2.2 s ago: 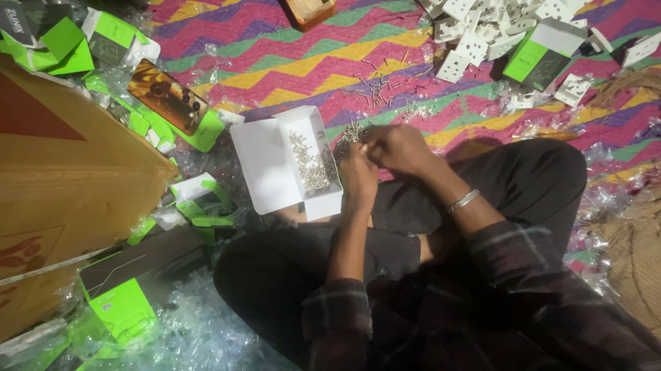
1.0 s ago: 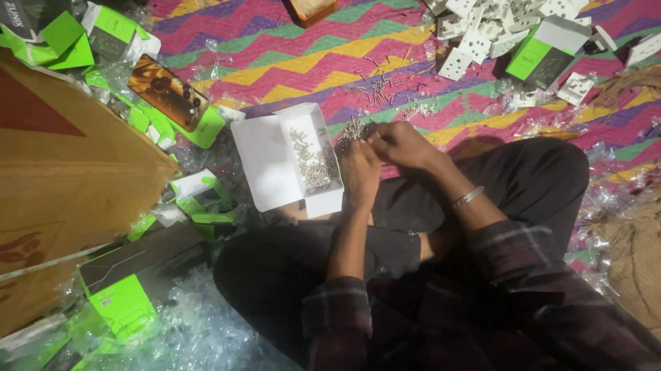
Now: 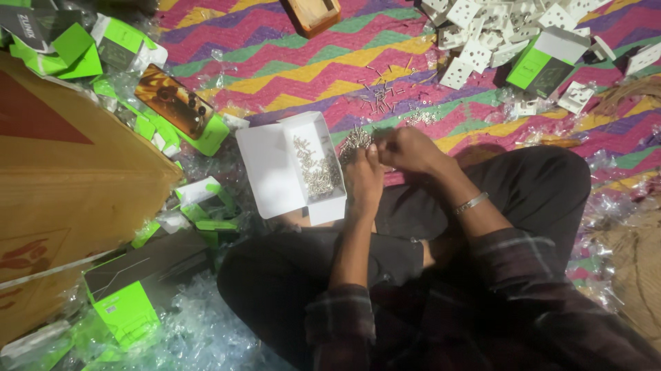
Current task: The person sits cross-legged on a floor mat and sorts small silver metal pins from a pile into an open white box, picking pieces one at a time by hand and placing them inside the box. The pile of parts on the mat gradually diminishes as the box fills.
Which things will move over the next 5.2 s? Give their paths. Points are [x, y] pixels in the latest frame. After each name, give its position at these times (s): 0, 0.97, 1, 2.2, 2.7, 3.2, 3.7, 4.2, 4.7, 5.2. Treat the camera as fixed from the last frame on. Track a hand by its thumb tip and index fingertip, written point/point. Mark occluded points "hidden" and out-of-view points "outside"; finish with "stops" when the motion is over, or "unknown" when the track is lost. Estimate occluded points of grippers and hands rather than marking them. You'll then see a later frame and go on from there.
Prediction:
left hand: [373, 149]/[371, 156] [372, 143]/[374, 136] [371, 143]/[373, 136] [386, 152]/[382, 151] [384, 153]/[383, 151] [385, 154]/[382, 153] [379, 149]/[381, 155] [379, 150]/[376, 156] [370, 157]/[364, 148] [368, 167]/[364, 154]
right hand: [375, 154]/[379, 146] [371, 140]/[372, 143] [370, 142]/[372, 146] [390, 159]/[380, 140] [391, 160]/[383, 141] [394, 157]/[382, 140] [388, 152]/[387, 151] [386, 157]/[379, 146] [387, 147]/[382, 134] [380, 162]/[380, 153]

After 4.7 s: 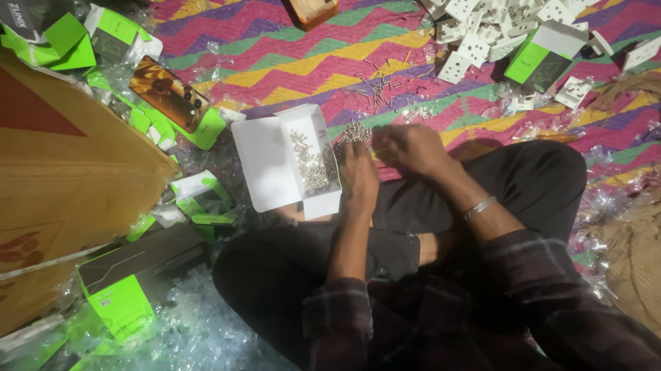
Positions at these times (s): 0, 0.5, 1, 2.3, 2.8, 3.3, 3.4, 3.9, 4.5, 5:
left hand: [367, 152]/[362, 144] [365, 162]/[361, 149] [373, 141]/[375, 138] [378, 148]/[377, 147] [376, 144]/[375, 146] [379, 143]/[375, 136] [377, 142]/[378, 140] [373, 142]/[371, 145] [361, 155]/[360, 148] [372, 146]/[370, 142]
right hand: [385, 142]/[380, 129] [377, 157]/[378, 148] [377, 153]/[372, 135] [387, 150]/[380, 136] [381, 142]/[375, 136] [382, 144]/[381, 146] [379, 146]/[380, 149] [381, 151]/[377, 138] [380, 145]/[376, 133] [381, 151]/[379, 141]

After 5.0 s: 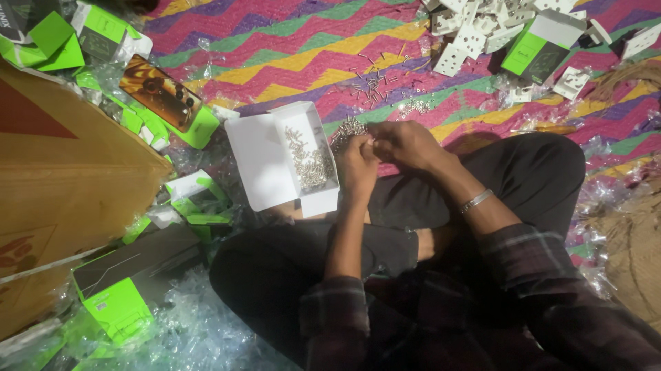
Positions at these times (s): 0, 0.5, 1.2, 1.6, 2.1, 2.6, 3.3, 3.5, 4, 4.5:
right hand: [378, 146]/[376, 136] [380, 149]/[374, 134] [386, 132]/[383, 126] [385, 143]/[373, 130] [377, 141]/[375, 138] [377, 141]/[377, 142] [386, 131]/[386, 128] [376, 153]/[379, 145] [371, 143]/[372, 135] [373, 137]/[375, 130]

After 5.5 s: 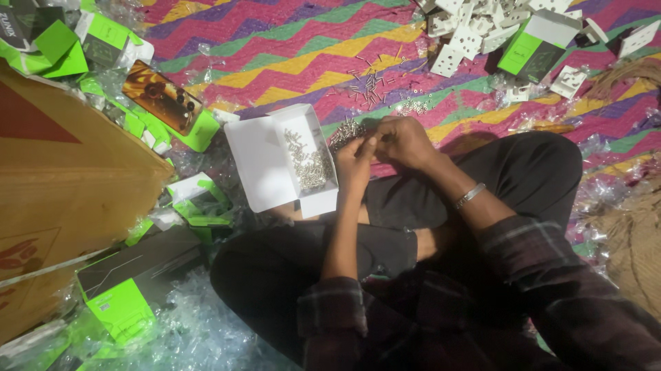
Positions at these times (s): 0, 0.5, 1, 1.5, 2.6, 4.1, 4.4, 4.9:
left hand: [375, 140]/[374, 143] [363, 134]/[374, 136] [369, 141]/[367, 143] [370, 142]/[368, 143] [368, 136]/[366, 136] [365, 144]/[361, 133] [364, 151]/[368, 138] [367, 151]/[370, 143]
right hand: [371, 143]/[375, 138] [367, 144]/[363, 143] [374, 148]/[374, 137] [385, 129]/[379, 126] [373, 136]/[371, 138] [380, 126]/[380, 115] [377, 147]/[376, 139] [374, 147]/[370, 140]

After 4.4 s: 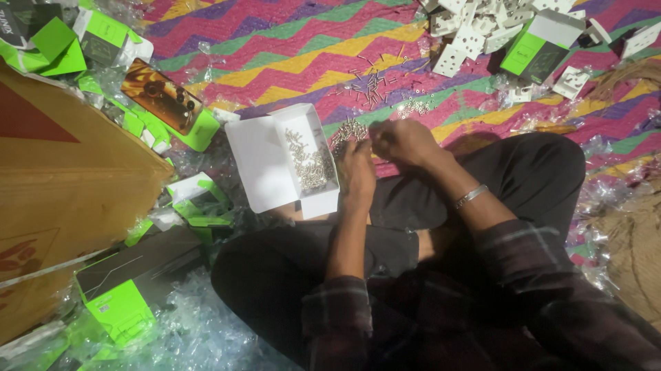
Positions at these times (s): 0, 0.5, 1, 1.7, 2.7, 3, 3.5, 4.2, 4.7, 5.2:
left hand: [365, 151]/[368, 138] [368, 151]/[371, 143] [366, 138]/[369, 135] [371, 143]/[371, 141] [372, 142]/[372, 143] [373, 142]/[371, 142] [370, 137]/[370, 138] [370, 139]/[367, 136] [363, 135]/[368, 143] [363, 135]/[371, 143]
right hand: [378, 146]/[376, 139] [374, 147]/[371, 140] [371, 146]/[362, 136] [380, 133]/[378, 127] [386, 134]/[380, 128] [384, 136]/[373, 131] [373, 136]/[374, 139] [371, 135]/[372, 141] [371, 135]/[376, 145] [372, 147]/[372, 145]

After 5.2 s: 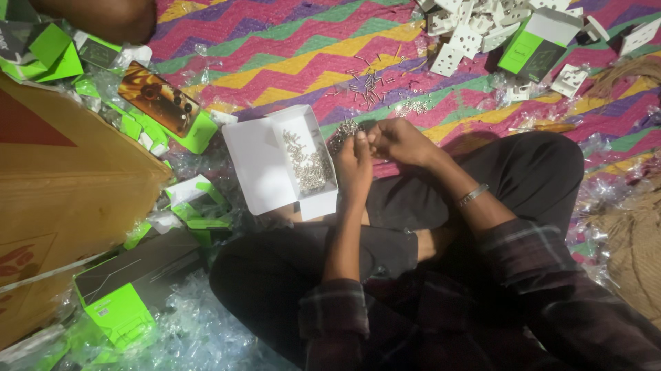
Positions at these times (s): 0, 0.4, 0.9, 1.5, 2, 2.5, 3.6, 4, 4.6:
left hand: [361, 135]/[369, 143] [359, 134]/[366, 144] [368, 139]/[368, 146] [359, 148]/[357, 143] [364, 144]/[363, 142] [368, 139]/[368, 136] [366, 140]/[367, 141] stops
right hand: [370, 147]/[370, 145] [375, 144]/[372, 144] [371, 148]/[377, 149] [374, 135]/[372, 131] [368, 149]/[369, 146] [372, 141]/[368, 136] [379, 149]/[373, 137] [386, 127]/[380, 125] [371, 135]/[376, 146]

